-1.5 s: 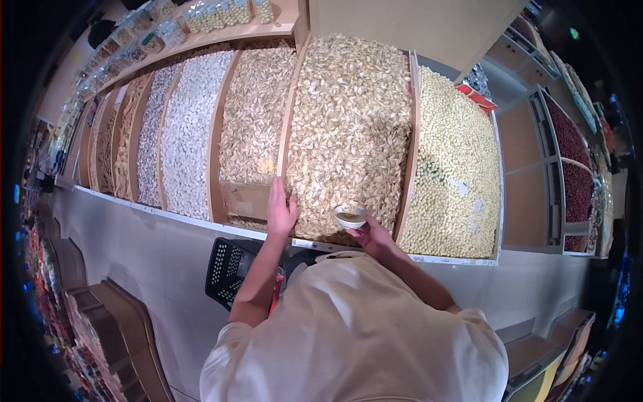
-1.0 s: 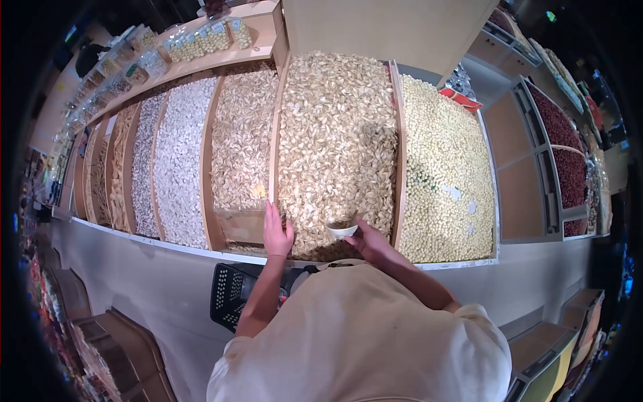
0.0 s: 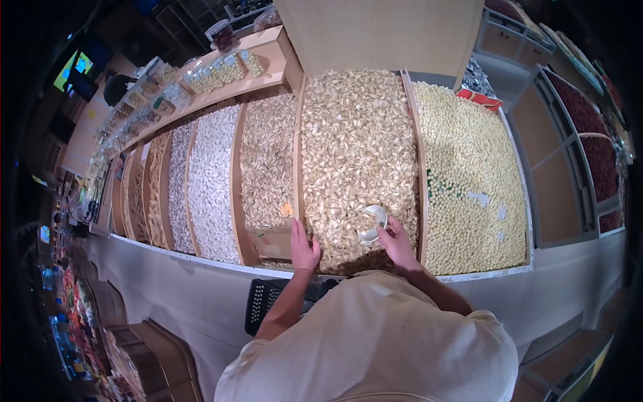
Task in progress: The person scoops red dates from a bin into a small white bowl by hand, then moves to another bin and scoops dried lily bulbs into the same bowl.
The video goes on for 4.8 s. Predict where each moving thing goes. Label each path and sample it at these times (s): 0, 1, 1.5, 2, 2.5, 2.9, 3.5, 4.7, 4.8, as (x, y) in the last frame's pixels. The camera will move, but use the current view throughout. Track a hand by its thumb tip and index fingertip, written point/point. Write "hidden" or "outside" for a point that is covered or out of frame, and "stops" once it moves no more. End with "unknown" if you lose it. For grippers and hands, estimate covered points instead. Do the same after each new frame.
small white bowl: (373, 223) (389, 220) (370, 216) (371, 213) (373, 202) (386, 199) (391, 195) (372, 232) (366, 236)
right hand: (378, 230)/(381, 218) (403, 211)/(402, 216) (386, 205)/(375, 210) (386, 206)/(380, 209) (383, 204)/(388, 209) (391, 205)/(402, 203) (394, 211)/(404, 201) (386, 225)/(387, 230) (381, 230)/(380, 234)

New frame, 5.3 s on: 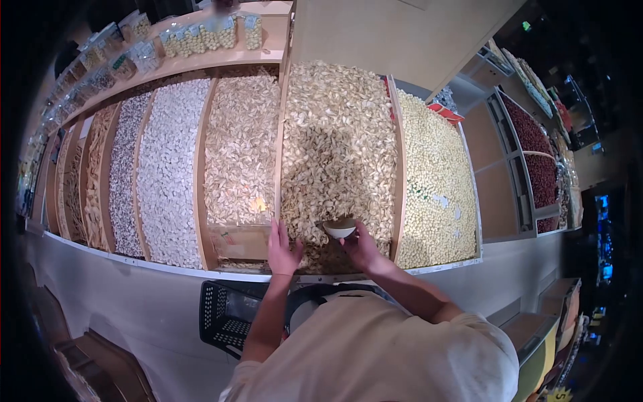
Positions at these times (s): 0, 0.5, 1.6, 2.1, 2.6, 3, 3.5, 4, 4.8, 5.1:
small white bowl: (340, 228) (340, 225) (342, 216) (342, 210) (344, 214) (345, 215) (351, 213) (377, 210) (361, 205) (355, 200)
right hand: (357, 222)/(346, 222) (358, 222)/(346, 221) (356, 215)/(350, 214) (352, 214)/(351, 208) (352, 221)/(354, 208) (355, 224)/(359, 211) (355, 225)/(364, 210) (387, 208)/(390, 205) (373, 202)/(365, 202) (368, 193)/(360, 193)

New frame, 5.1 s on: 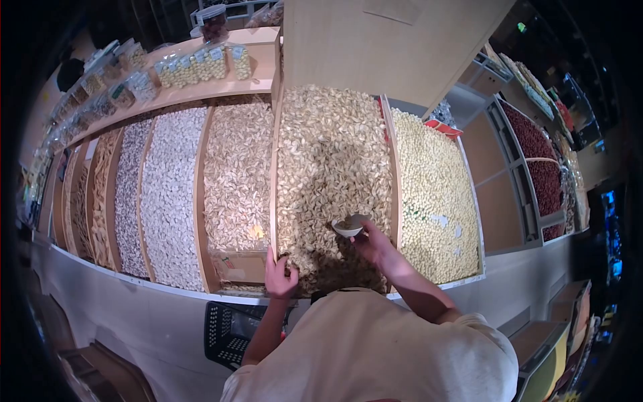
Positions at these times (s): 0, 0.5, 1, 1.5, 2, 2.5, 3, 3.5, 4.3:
small white bowl: (350, 226) (351, 220) (352, 239) (355, 249) (358, 258) (357, 278) (353, 280) (362, 282) (363, 279)
left hand: (291, 267)/(286, 257) (291, 265)/(286, 256) (292, 265)/(282, 252) (280, 228)/(268, 213) (275, 215)/(269, 202) stops
right hand: (362, 219)/(355, 219) (362, 225)/(361, 217) (362, 247)/(368, 236) (362, 260)/(369, 245) (364, 271)/(372, 254) (365, 281)/(374, 276) (362, 280)/(366, 277) (368, 278)/(372, 274) (368, 278)/(370, 272)

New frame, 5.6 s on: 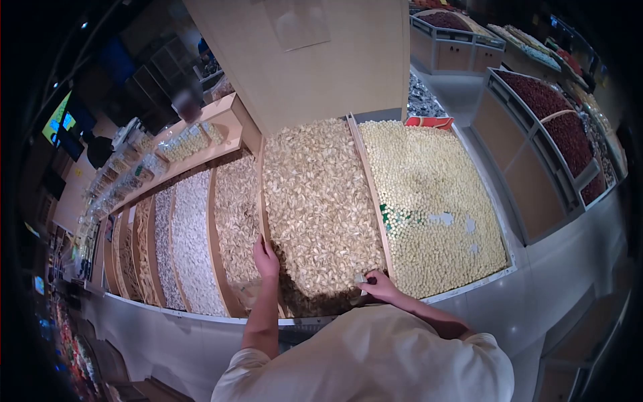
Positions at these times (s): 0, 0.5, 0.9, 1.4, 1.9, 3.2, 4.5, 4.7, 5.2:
small white bowl: (359, 285) (356, 280) (356, 279) (357, 273) (356, 248) (345, 250) (351, 242) (346, 245) (347, 246)
right hand: (358, 285)/(365, 282) (361, 279)/(364, 275) (362, 279)/(365, 273) (364, 276)/(367, 266) (360, 263)/(365, 244) (350, 254)/(356, 246) (350, 253)/(359, 236) (344, 256)/(353, 241) (350, 251)/(358, 241)

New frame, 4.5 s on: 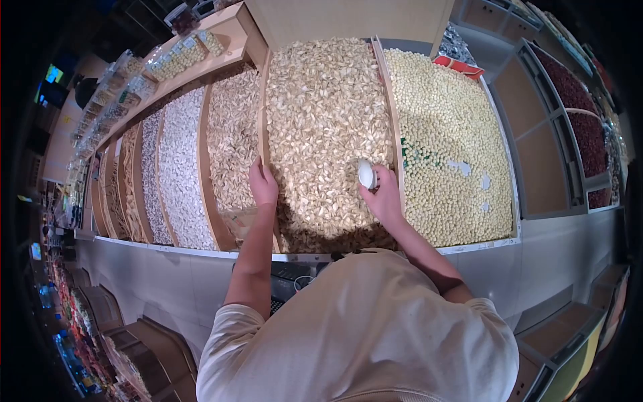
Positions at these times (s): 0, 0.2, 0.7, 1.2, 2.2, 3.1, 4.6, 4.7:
small white bowl: (366, 175) (359, 177) (359, 178) (363, 175) (363, 183) (356, 179) (336, 69) (329, 69)
right hand: (363, 186)/(375, 169) (355, 189)/(367, 174) (362, 184)/(372, 175) (361, 188)/(372, 169) (363, 192)/(373, 177) (363, 186)/(369, 172) (344, 81)/(342, 66) (338, 81)/(333, 68)

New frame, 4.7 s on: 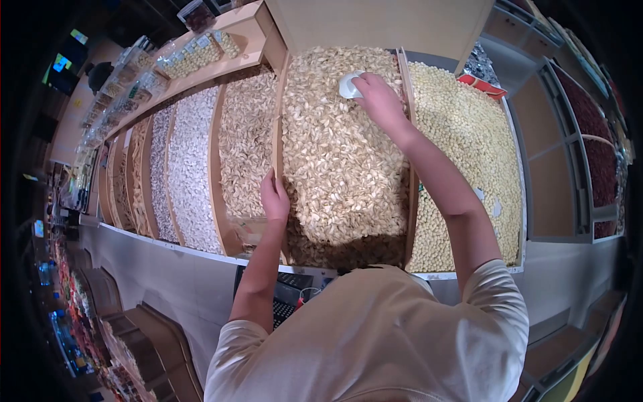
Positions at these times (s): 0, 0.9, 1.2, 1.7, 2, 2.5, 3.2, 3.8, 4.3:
small white bowl: (352, 85) (398, 177) (394, 208) (369, 189) (355, 188) (360, 192) (389, 198) (392, 221) (383, 233)
right hand: (360, 98)/(356, 85) (410, 177)/(414, 171) (404, 208)/(407, 204) (369, 190)/(381, 184) (358, 186)/(366, 182) (367, 199)/(372, 189) (393, 214)/(400, 196) (393, 221)/(399, 209) (380, 229)/(388, 221)

